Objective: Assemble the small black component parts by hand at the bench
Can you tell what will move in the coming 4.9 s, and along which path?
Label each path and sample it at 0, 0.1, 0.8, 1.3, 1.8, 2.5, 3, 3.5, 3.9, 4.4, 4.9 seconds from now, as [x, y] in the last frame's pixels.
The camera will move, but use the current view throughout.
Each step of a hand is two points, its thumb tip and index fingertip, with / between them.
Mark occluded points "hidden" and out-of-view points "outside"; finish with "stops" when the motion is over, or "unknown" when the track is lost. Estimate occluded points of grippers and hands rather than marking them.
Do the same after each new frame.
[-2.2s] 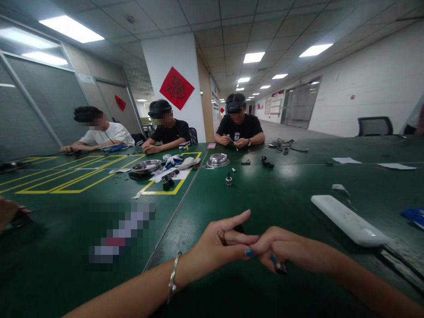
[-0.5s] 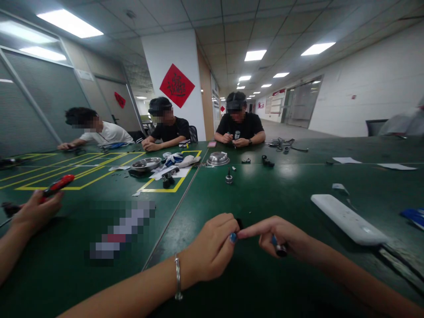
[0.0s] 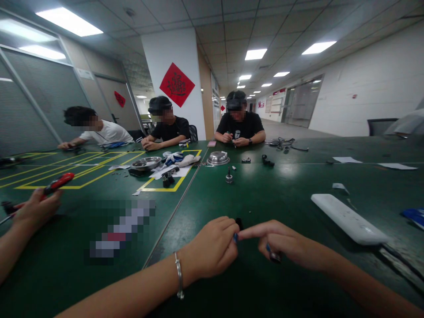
black plastic housing: [239, 223] [239, 223] [239, 223] [239, 223] [239, 223] [239, 223] [237, 228] [236, 228] [235, 226] [236, 228] [242, 236]
small metal sleeve: [275, 256] [276, 255] [279, 260] [273, 264] [263, 207] [258, 211] [242, 221] [241, 223] [240, 223] [241, 225] [243, 229]
left hand: [235, 240]/[237, 248] [234, 237]/[235, 248] [233, 229]/[233, 241] [230, 212]/[228, 233] [214, 199]/[231, 199] [234, 231]/[237, 206] [238, 237]/[240, 221] [235, 239]/[241, 217] [238, 234]/[238, 204] [238, 235]/[241, 210] [242, 242]/[249, 227]
right hand: [265, 244]/[236, 240] [265, 244]/[235, 240] [268, 248]/[232, 235] [263, 253]/[231, 227] [259, 207]/[255, 205] [253, 213]/[251, 207] [246, 224]/[239, 215] [242, 232]/[239, 216] [245, 227]/[238, 221] [246, 227]/[242, 219] [257, 216]/[251, 213]

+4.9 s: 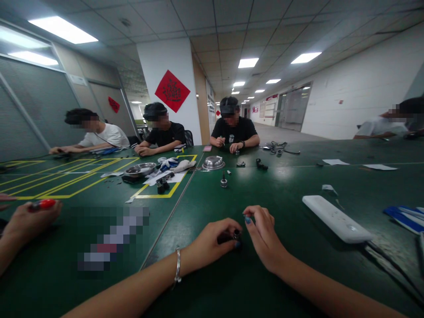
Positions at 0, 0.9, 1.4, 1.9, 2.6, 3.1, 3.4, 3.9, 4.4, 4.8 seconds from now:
black plastic housing: [235, 240] [171, 176] [173, 181] [169, 185] stops
left hand: [236, 247]/[243, 231] [176, 179]/[174, 176] [175, 186]/[172, 181] [166, 186]/[157, 178] [159, 188]/[160, 181] [161, 189]/[159, 180] [162, 191]/[162, 185] [170, 195]/[171, 194] unknown
right hand: [249, 220]/[245, 217] [251, 221]/[241, 216] [250, 222]/[241, 219] [248, 222]/[240, 217] [246, 228]/[235, 228] [244, 233]/[233, 232] [244, 235]/[231, 234] [245, 231]/[232, 227] stops

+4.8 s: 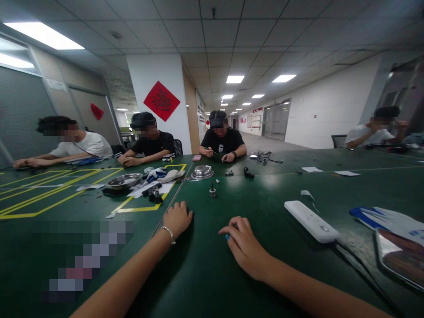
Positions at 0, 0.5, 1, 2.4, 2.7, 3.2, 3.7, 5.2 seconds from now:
black plastic housing: hidden hidden [209, 223] [218, 237] stops
small metal sleeve: hidden [221, 224] [219, 224] [225, 232] [227, 231] [229, 232] [228, 233] [226, 235]
left hand: [191, 213]/[184, 207] [218, 242]/[224, 215] [206, 228]/[213, 216] [226, 246]/[227, 223] stops
right hand: [230, 239]/[219, 233] [234, 241]/[224, 225] [231, 238]/[222, 218] [228, 239]/[221, 234] [228, 239]/[226, 236] [227, 238]/[227, 226] [230, 237]/[230, 236] [231, 240]/[217, 235]

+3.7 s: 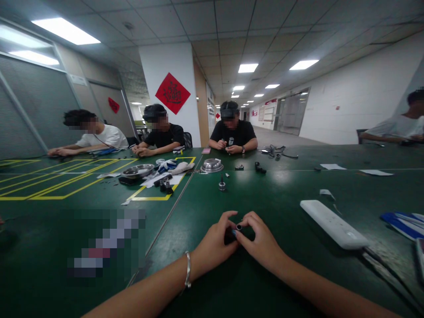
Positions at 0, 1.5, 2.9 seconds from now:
left hand: [236, 243]/[238, 215] [235, 244]/[238, 216] [237, 242]/[232, 206]
right hand: [240, 232]/[241, 231] [242, 236]/[227, 230] [237, 234]/[231, 230]

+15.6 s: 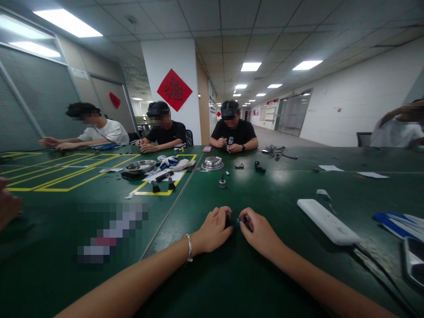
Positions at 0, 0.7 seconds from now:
left hand: [231, 228]/[233, 220] [235, 234]/[234, 204]
right hand: [242, 224]/[240, 221] [236, 223]/[231, 218]

